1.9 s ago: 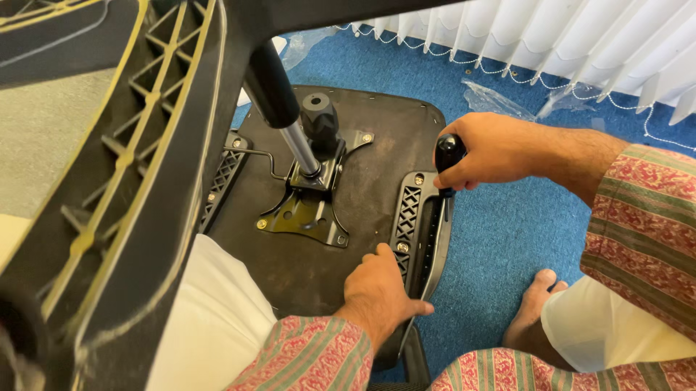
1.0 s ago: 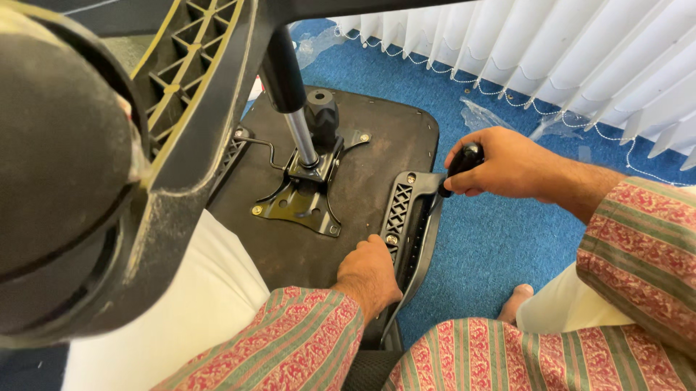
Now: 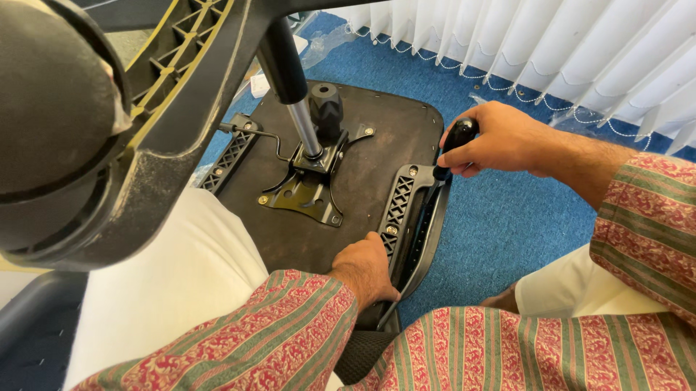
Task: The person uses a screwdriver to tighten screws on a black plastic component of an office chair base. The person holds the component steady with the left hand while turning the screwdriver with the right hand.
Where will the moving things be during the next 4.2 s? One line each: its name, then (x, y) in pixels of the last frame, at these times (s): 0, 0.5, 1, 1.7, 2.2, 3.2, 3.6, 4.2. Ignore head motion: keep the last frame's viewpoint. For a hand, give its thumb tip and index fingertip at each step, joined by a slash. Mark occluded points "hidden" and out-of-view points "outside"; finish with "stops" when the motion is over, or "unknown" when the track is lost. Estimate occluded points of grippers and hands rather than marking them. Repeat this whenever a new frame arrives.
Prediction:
black-handled screwdriver: (452, 148) (455, 134) (457, 139) (458, 141) (455, 141) (452, 142) (452, 141) (446, 143)
right hand: (445, 162)/(447, 156) (451, 148)/(449, 137) (456, 151)/(456, 139) (460, 152)/(459, 140) (456, 153)/(456, 140) (452, 152)/(453, 140) (451, 152)/(452, 141) (431, 140)/(452, 151)

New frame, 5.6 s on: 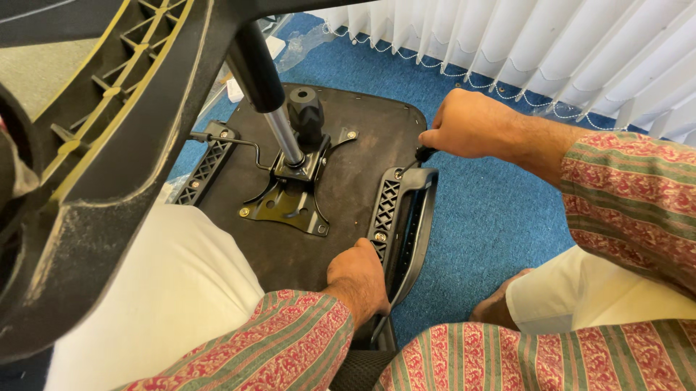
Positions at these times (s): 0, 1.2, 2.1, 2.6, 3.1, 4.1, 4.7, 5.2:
black-handled screwdriver: (428, 150) (435, 153) (437, 155) (440, 159) (430, 151) (433, 161) (428, 150) (429, 160)
right hand: (425, 140)/(440, 140) (428, 131)/(447, 155) (431, 149)/(453, 160) (448, 173)/(445, 162) (430, 126)/(448, 139) (433, 149)/(464, 170) (421, 139)/(454, 142) (429, 162)/(445, 154)

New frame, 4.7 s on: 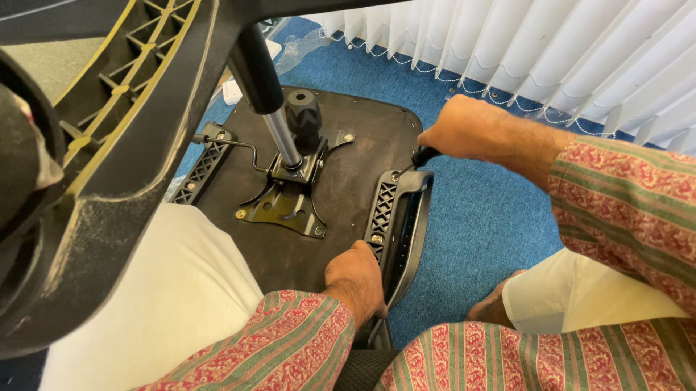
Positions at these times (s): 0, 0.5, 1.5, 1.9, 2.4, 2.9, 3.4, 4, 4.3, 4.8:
black-handled screwdriver: (426, 153) (428, 163) (433, 160) (438, 164) (432, 165) (435, 170) (433, 169) (427, 167) (428, 167) (427, 154)
right hand: (420, 143)/(452, 145) (428, 165)/(443, 157) (431, 144)/(450, 166) (429, 147)/(451, 177) (436, 172)/(448, 162) (437, 182)/(450, 173) (437, 173)/(455, 163) (429, 170)/(449, 162) (430, 168)/(449, 160) (431, 135)/(449, 153)

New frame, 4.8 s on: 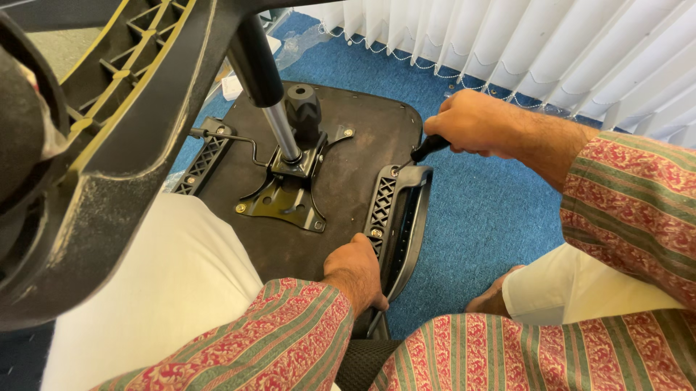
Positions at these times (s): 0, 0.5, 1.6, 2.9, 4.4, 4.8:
left hand: (388, 308)/(348, 254) (388, 307)/(349, 253) (396, 280)/(358, 243) (397, 287)/(354, 247) stops
right hand: (431, 129)/(449, 147) (431, 123)/(444, 131) (433, 143)/(436, 155) (419, 137)/(439, 151) (417, 143)/(441, 155) (428, 126)/(442, 142)

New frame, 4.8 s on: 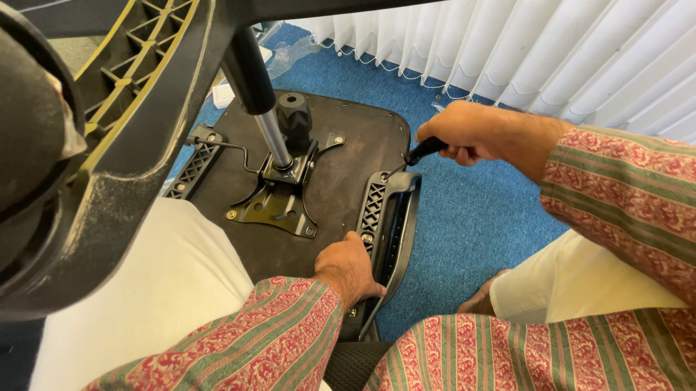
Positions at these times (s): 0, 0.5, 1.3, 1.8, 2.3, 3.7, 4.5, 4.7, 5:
right hand: (417, 135)/(431, 150) (407, 147)/(436, 154) (414, 169)/(430, 165) (417, 133)/(434, 152) (414, 141)/(443, 155) (419, 128)/(431, 147) (421, 136)/(435, 156) stops

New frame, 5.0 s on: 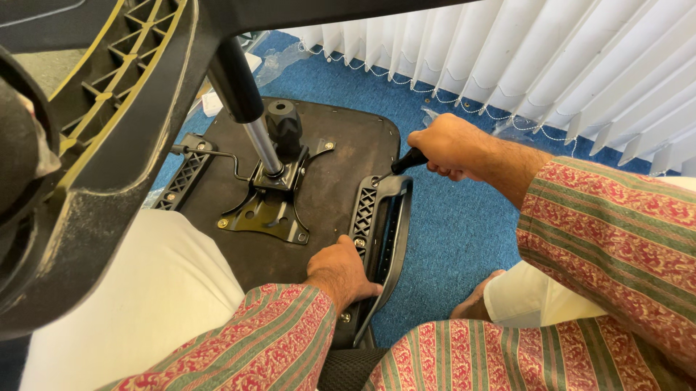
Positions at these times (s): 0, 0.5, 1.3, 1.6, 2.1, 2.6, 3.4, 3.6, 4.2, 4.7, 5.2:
right hand: (413, 141)/(426, 163) (414, 143)/(430, 167) (414, 144)/(432, 167) (399, 137)/(429, 156) (398, 137)/(427, 156) (397, 137)/(416, 152) (402, 138)/(413, 154) (385, 130)/(407, 150) (398, 153)/(417, 146) (385, 166)/(412, 160) (405, 142)/(427, 163)

